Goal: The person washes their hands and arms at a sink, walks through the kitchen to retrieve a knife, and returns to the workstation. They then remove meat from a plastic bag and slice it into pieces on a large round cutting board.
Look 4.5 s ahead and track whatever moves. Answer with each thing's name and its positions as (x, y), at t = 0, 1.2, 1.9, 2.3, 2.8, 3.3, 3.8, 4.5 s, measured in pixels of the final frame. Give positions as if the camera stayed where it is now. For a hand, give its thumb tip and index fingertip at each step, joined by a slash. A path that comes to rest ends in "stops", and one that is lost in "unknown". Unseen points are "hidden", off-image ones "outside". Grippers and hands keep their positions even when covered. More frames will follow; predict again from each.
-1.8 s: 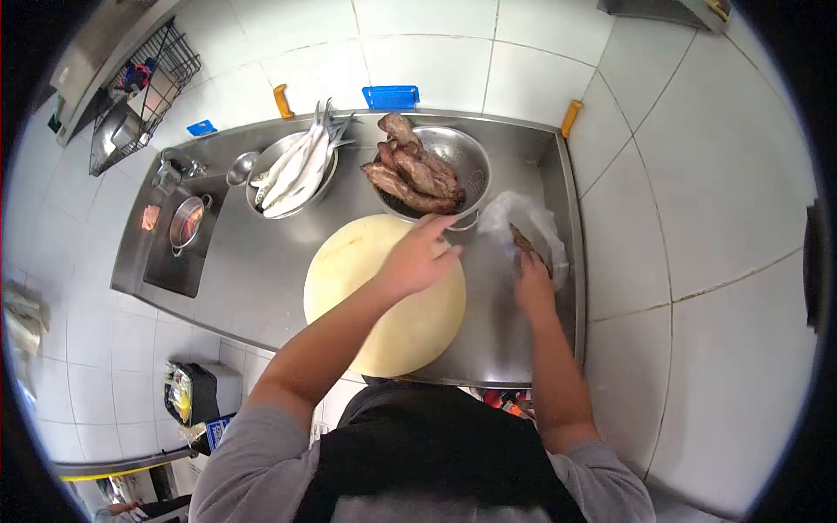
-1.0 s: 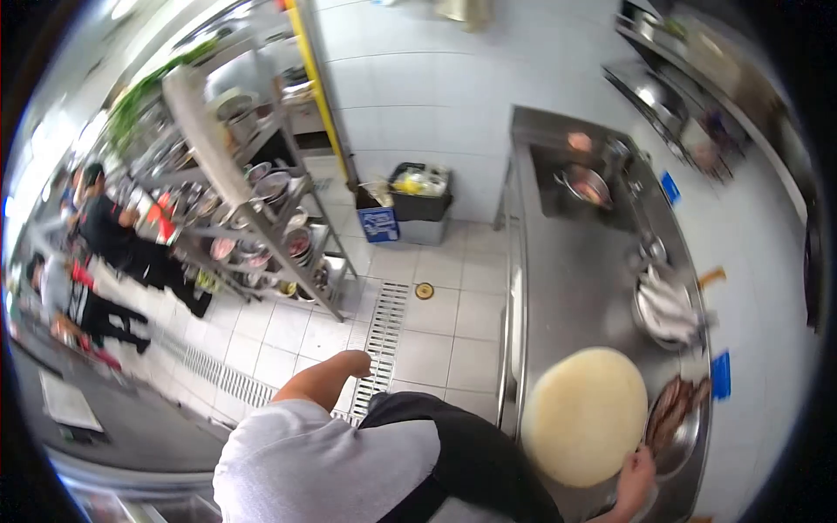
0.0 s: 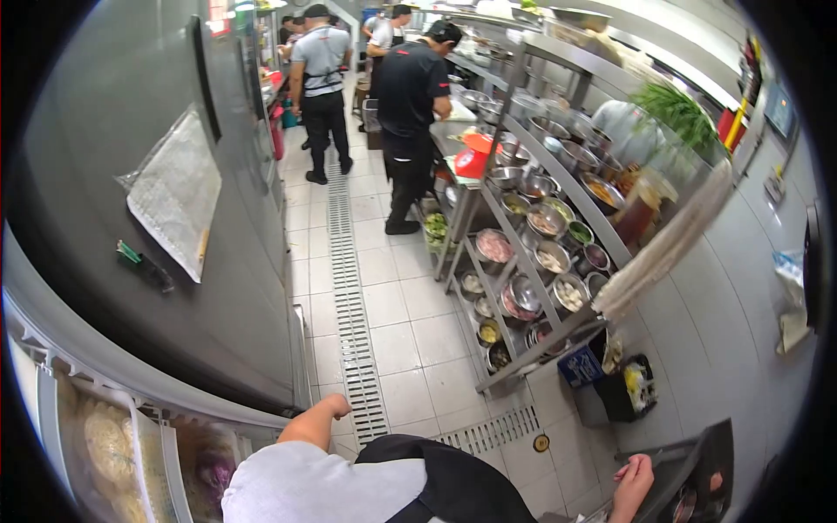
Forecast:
left hand: (350, 410)/(343, 414) (338, 354)/(330, 356) (314, 320)/(311, 323) (360, 288)/(358, 290) (326, 323)/(334, 325) (434, 329)/(432, 323) (497, 371)/(494, 369) (525, 410)/(521, 407)
right hand: (634, 458)/(626, 464) (651, 321)/(659, 321) (489, 440)/(500, 438) (453, 427)/(460, 435) (435, 467)/(435, 471) outside outside outside

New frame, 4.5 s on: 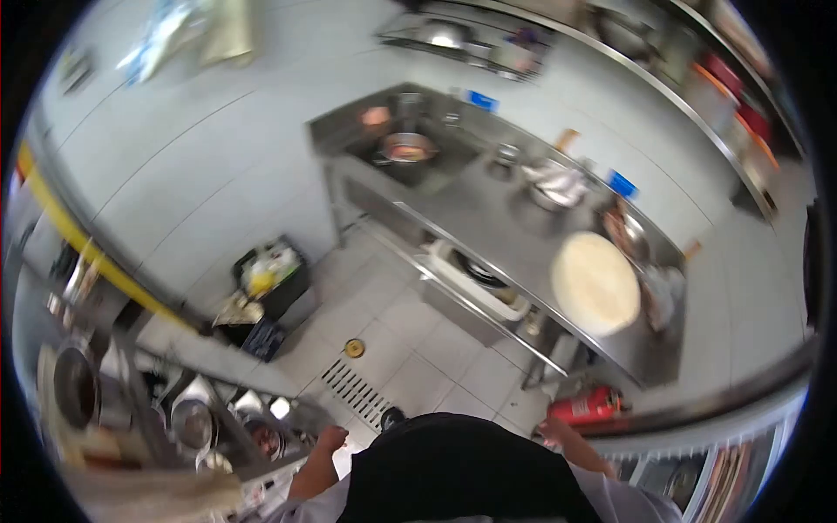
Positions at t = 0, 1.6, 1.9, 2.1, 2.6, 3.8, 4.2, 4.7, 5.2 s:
left hand: (347, 430)/(344, 432) outside outside outside unknown
right hand: (534, 431)/(533, 430) (357, 486)/(355, 479) (344, 495)/(348, 490) (324, 481)/(327, 476) (312, 457)/(316, 454) outside outside outside outside

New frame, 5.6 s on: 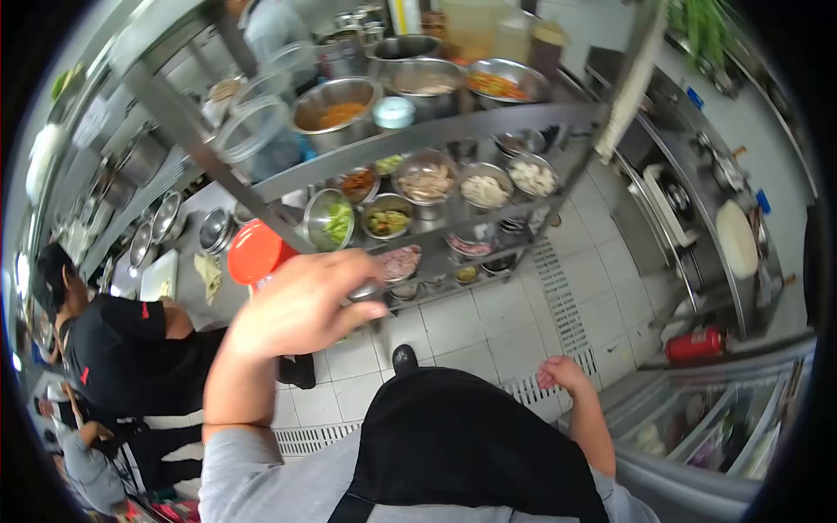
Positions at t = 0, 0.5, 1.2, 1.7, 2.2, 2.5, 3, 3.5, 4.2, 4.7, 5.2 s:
steel cleaver: (371, 307) (661, 304) (717, 226) (746, 220) (749, 256) (745, 264) (749, 269) (769, 256) (752, 256) (748, 239) (745, 240)
long strip of cured meat: hidden (753, 222) (753, 222) (753, 222) (753, 222) (751, 225) (761, 223) (742, 244) stops
left hand: (383, 314)/(374, 281) (639, 342)/(641, 318) (714, 177)/(731, 200) (730, 182)/(733, 199) (745, 209)/(743, 212) (752, 221)/(753, 221) (758, 213)/(763, 215) (738, 238)/(736, 230) (738, 231)/(739, 225) (736, 234)/(736, 232) (737, 234)/(738, 232)
right hand: (540, 361)/(539, 369) (649, 309)/(631, 300) (713, 267)/(721, 244) (741, 251)/(749, 238) (750, 269)/(750, 277) (748, 276)/(748, 281) (750, 281)/(749, 286) (768, 272)/(769, 274) (754, 269)/(754, 273) (751, 257)/(752, 249) (748, 254)/(748, 251)

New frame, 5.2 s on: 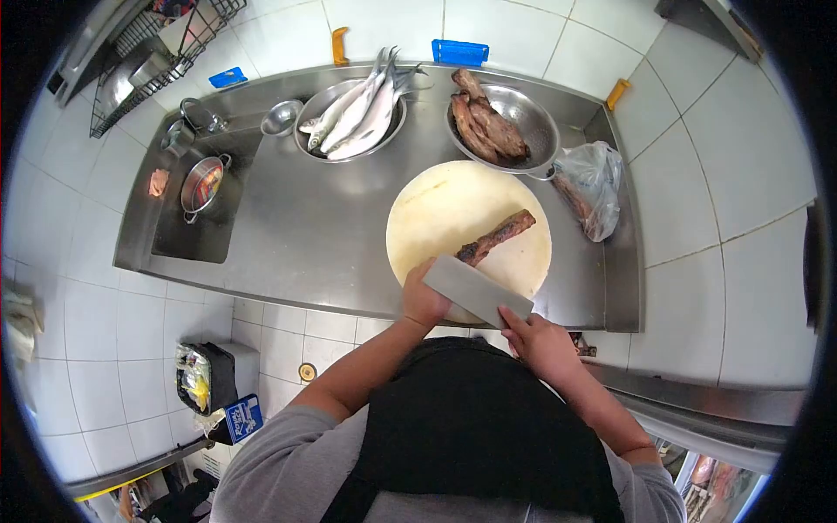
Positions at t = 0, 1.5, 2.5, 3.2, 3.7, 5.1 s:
steel cleaver: (480, 292) (526, 272) (534, 275) (557, 262) (507, 256) (560, 293)
long strip of cured meat: (489, 241) (486, 253) (474, 260) (485, 253) (481, 251) (487, 242)
left hand: (454, 279)/(454, 264) (486, 285)/(489, 276) (158, 389)/(129, 384) (464, 288)/(453, 256) (454, 285)/(441, 258) (477, 229)/(469, 232)
right hand: (506, 336)/(503, 307) (548, 300)/(538, 312) (542, 294)/(538, 305) (564, 312)/(569, 305) (530, 309)/(538, 302) (569, 324)/(569, 333)

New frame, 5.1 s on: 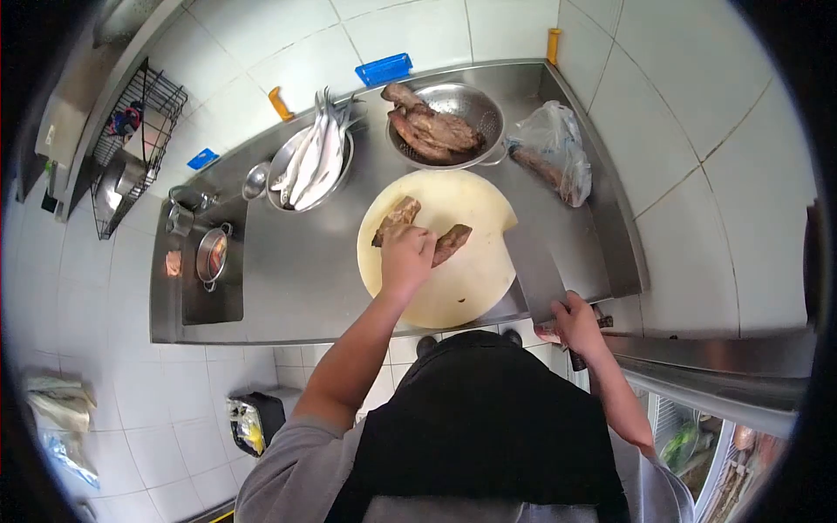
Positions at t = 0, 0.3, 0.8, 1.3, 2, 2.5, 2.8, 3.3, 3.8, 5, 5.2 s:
steel cleaver: (538, 275) (536, 273) (535, 271) (531, 270) (495, 267) (505, 270) (506, 268) (473, 261) (471, 257) (495, 249) (508, 256)
long strip of cured meat: (447, 245) (447, 257) (447, 257) (459, 262) (459, 264) (429, 277) (440, 272) (451, 271) (449, 274) (477, 255) (478, 250)
left hand: (429, 236)/(427, 240) (456, 320)/(464, 303) (354, 273)/(360, 262) (455, 267)/(440, 240) (460, 270)/(450, 238) (416, 282)/(425, 268) (427, 279)/(431, 262) (450, 275)/(436, 252) (440, 285)/(444, 267) (482, 270)/(471, 236) (491, 267)/(467, 230)
right hand: (555, 304)/(559, 312) (554, 300)/(560, 308) (553, 302)/(560, 306) (550, 297)/(558, 299) (516, 297)/(517, 302) (524, 299)/(531, 306) (525, 297)/(531, 303) (501, 294)/(509, 290) (503, 295)/(510, 291) (521, 285)/(525, 281) (529, 290)/(537, 290)

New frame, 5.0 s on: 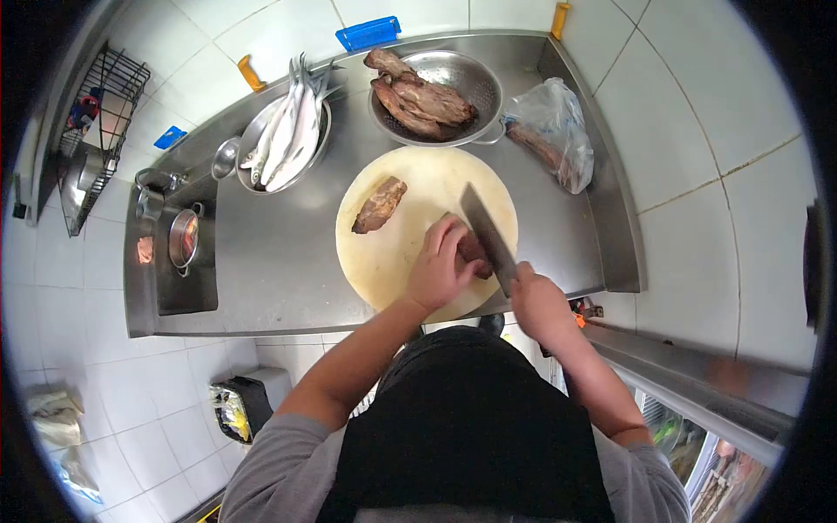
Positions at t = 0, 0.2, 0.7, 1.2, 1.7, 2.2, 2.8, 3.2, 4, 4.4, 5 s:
steel cleaver: (490, 242) (504, 249) (514, 252) (508, 268) (507, 267) (485, 236) (493, 268) (469, 253) (506, 242) (534, 249) (501, 173)
long strip of cured meat: (471, 247) (471, 242) (470, 250) (459, 256) (458, 256) (456, 259) (456, 262) (453, 261) stops
small meat trimming: hidden hidden hidden hidden hidden hidden hidden hidden (419, 163) (189, 231) hidden
left hand: (475, 263)/(464, 227) (485, 261)/(460, 219) (453, 247)/(465, 222) (454, 273)/(444, 265) (452, 270)/(450, 262) (460, 275)/(456, 268) (454, 271)/(451, 267) (451, 263)/(445, 256) (419, 175)/(416, 167) (193, 252)/(188, 245) (193, 452)/(173, 461)
right hand: (518, 284)/(522, 279) (525, 289)/(534, 288) (538, 295)/(548, 294) (532, 308)/(537, 316) (534, 304)/(534, 308) (506, 267)/(502, 271) (520, 301)/(519, 305) (495, 283)/(495, 288) (523, 284)/(527, 289) (550, 280)/(549, 281) (525, 211)/(526, 205)

